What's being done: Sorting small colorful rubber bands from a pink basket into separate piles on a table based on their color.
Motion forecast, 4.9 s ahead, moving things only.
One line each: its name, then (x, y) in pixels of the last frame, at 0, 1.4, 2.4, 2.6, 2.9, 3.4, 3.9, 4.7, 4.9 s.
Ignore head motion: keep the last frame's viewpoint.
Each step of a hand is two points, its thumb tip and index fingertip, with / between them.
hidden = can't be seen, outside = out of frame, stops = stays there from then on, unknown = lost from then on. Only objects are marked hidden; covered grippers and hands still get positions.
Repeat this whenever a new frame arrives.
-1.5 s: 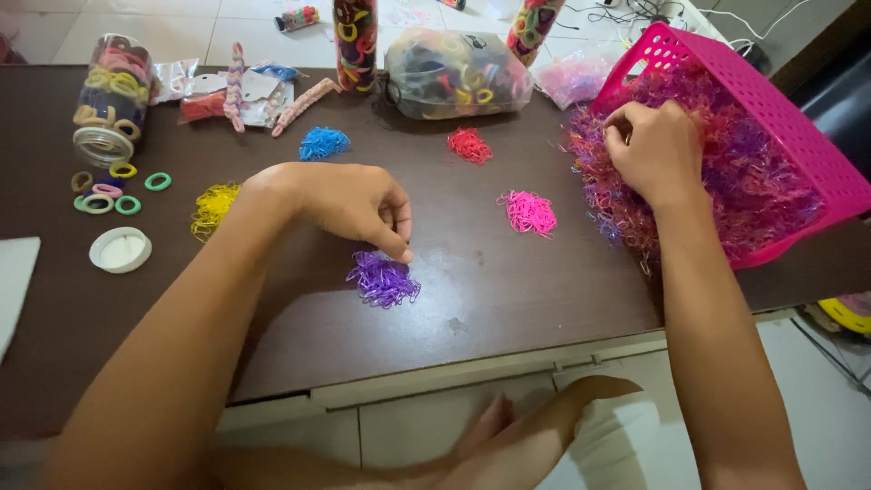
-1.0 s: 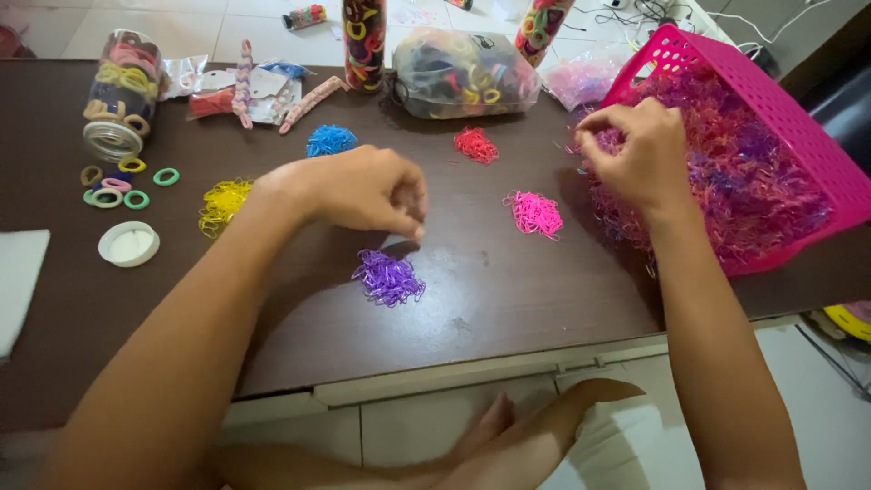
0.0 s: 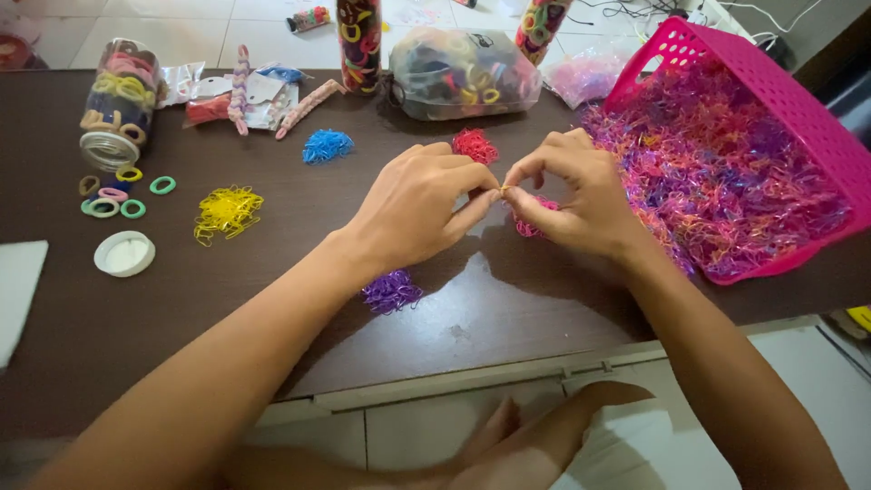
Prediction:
pink rubber band: hidden hidden hidden hidden hidden (563, 142) (518, 160) hidden hidden
left hand: (490, 195)/(488, 195) (244, 143)/(211, 126) (437, 206)/(425, 198) (438, 208)/(425, 198) (438, 207)/(426, 198) (446, 201)/(439, 172) (476, 209)/(471, 180) (454, 194)/(452, 175) (453, 194)/(448, 178)
right hand: (510, 191)/(510, 188) (622, 133)/(627, 128) (601, 144)/(601, 138) (597, 144)/(600, 139) (597, 145)/(599, 139) (575, 128)/(566, 133) (526, 143)/(523, 159) (586, 168)/(586, 155) (571, 144)/(573, 133)

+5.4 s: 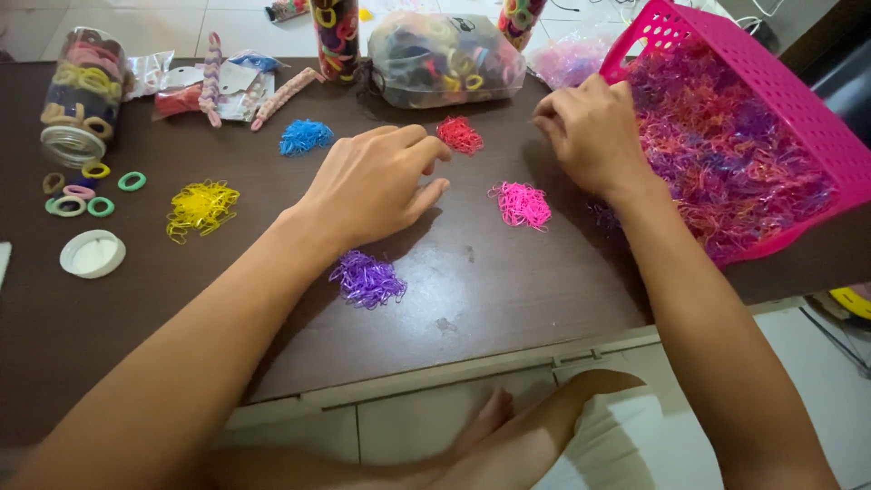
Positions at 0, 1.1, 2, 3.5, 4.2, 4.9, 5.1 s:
blue rubber band: (533, 121) (317, 104) (331, 134) hidden hidden hidden hidden
left hand: (439, 180)/(440, 156) (305, 97)/(307, 107) (330, 143)/(327, 131) (406, 178)/(407, 165) stops
right hand: (537, 117)/(542, 115) (518, 132)/(513, 118) (614, 102)/(597, 98) (577, 131)/(588, 119) (564, 126)/(564, 115) (559, 124)/(555, 121) (544, 148)/(550, 144)

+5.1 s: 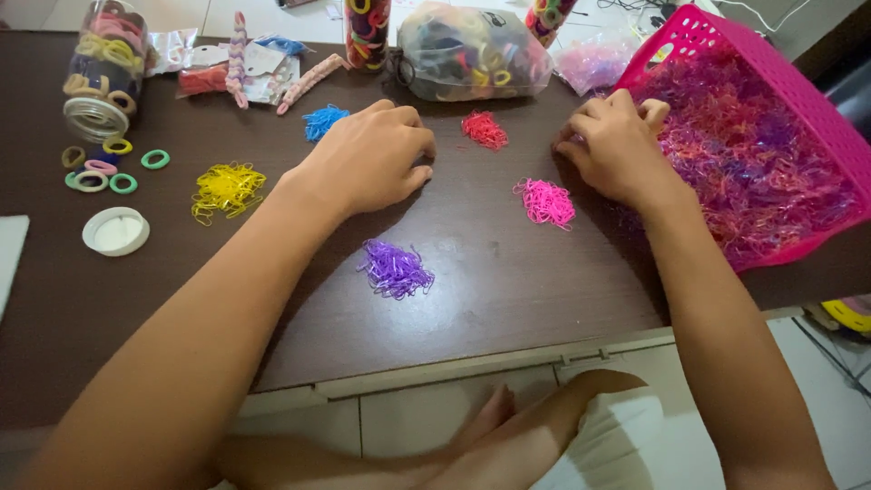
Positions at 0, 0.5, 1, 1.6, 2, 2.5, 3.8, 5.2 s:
red rubber band: hidden hidden hidden (586, 129) (568, 147) hidden hidden hidden
left hand: (423, 169)/(423, 156) (423, 172)/(424, 151) (422, 169)/(424, 156) (421, 169)/(422, 156) (422, 169)/(421, 156) (421, 177)/(420, 157) (459, 160)/(456, 130) (498, 153)/(493, 110)
right hand: (559, 146)/(565, 143) (560, 161)/(566, 150) (633, 111)/(632, 93) (596, 122)/(602, 117) (573, 129)/(571, 129) (527, 145)/(506, 120) (586, 132)/(568, 135) (570, 148)/(561, 145)

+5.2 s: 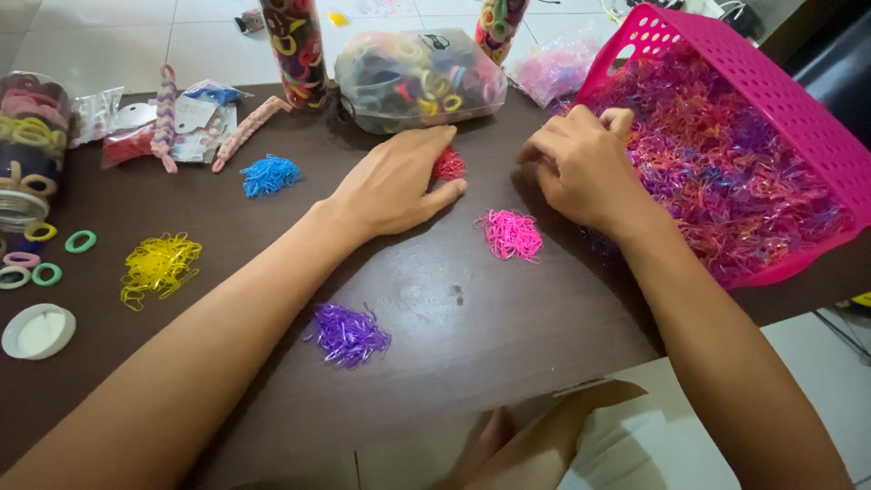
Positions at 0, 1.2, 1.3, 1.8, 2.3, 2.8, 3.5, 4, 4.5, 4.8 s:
pink rubber band: hidden hidden hidden hidden hidden hidden hidden hidden (499, 186) (465, 225)
left hand: (459, 181)/(452, 132) (460, 186)/(465, 149) (461, 186)/(466, 151) (459, 187)/(464, 151) (458, 185)/(463, 152) (459, 186)/(464, 151) (458, 186)/(461, 142) stops
right hand: (541, 163)/(531, 162) (585, 113)/(569, 104) (612, 118)/(578, 123) (556, 151)/(564, 145) (560, 128)/(567, 136) (546, 138)/(556, 136) (568, 139)/(560, 137) (556, 145)/(556, 142) (523, 192)/(507, 185) (500, 239)/(471, 231)

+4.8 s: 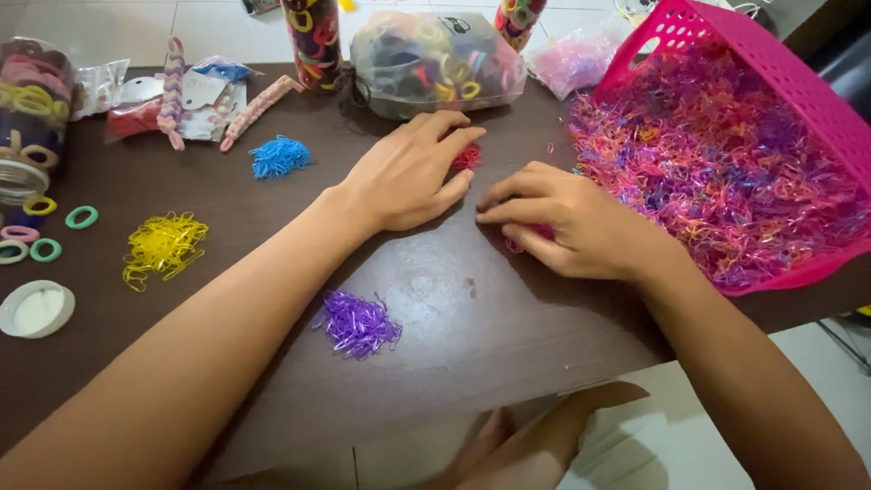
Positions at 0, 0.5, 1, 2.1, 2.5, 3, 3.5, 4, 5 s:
pink rubber band: (551, 147) (551, 147) (551, 147) (536, 185) hidden hidden hidden hidden hidden
left hand: (467, 172)/(476, 128) (468, 173)/(474, 126) (467, 174)/(475, 127) (466, 179)/(475, 136) (468, 178)/(476, 135) (467, 175)/(474, 128) (467, 175)/(474, 127) (466, 176)/(476, 129) (430, 154)/(442, 86)
right hand: (514, 232)/(485, 222) (543, 277)/(502, 195) (601, 127)/(581, 113) (541, 186)/(546, 182) (555, 160)/(552, 155) (602, 139)/(597, 131) (577, 150)/(587, 141) (583, 137)/(592, 132) (555, 165)/(557, 155)

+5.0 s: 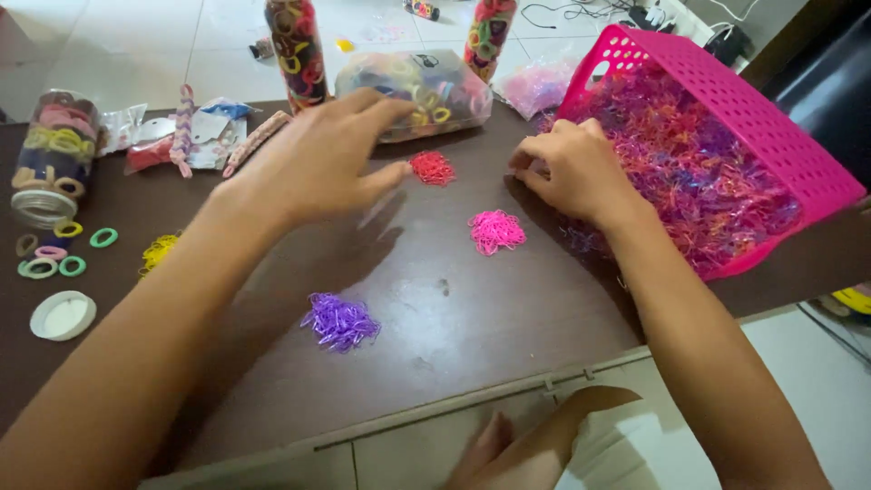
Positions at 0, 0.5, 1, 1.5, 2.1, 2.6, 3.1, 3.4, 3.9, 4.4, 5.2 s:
pink rubber band: (510, 171) (504, 169) (503, 181) (489, 202) (468, 228) hidden hidden hidden hidden hidden hidden
purple rubber band: hidden hidden hidden hidden hidden hidden hidden hidden (463, 181) (399, 228) (354, 312)
left hand: (400, 174)/(408, 114) (374, 226)/(354, 233) (376, 235)/(352, 240) (377, 233)/(357, 238) (377, 235)/(359, 238) (379, 275)/(368, 255) (377, 358)/(374, 329) (379, 310)/(382, 298) (382, 231)/(394, 232) (390, 246)/(389, 242) (340, 311)/(341, 311)
right hand: (522, 177)/(523, 168) (516, 182)/(516, 168) (511, 183)/(517, 172) (498, 194)/(496, 202) (478, 224)/(476, 227) (504, 204)/(479, 211) (571, 167)/(557, 159) (538, 158)/(541, 149) (482, 171)/(472, 179) (407, 225)/(403, 208) (566, 154)/(565, 148)

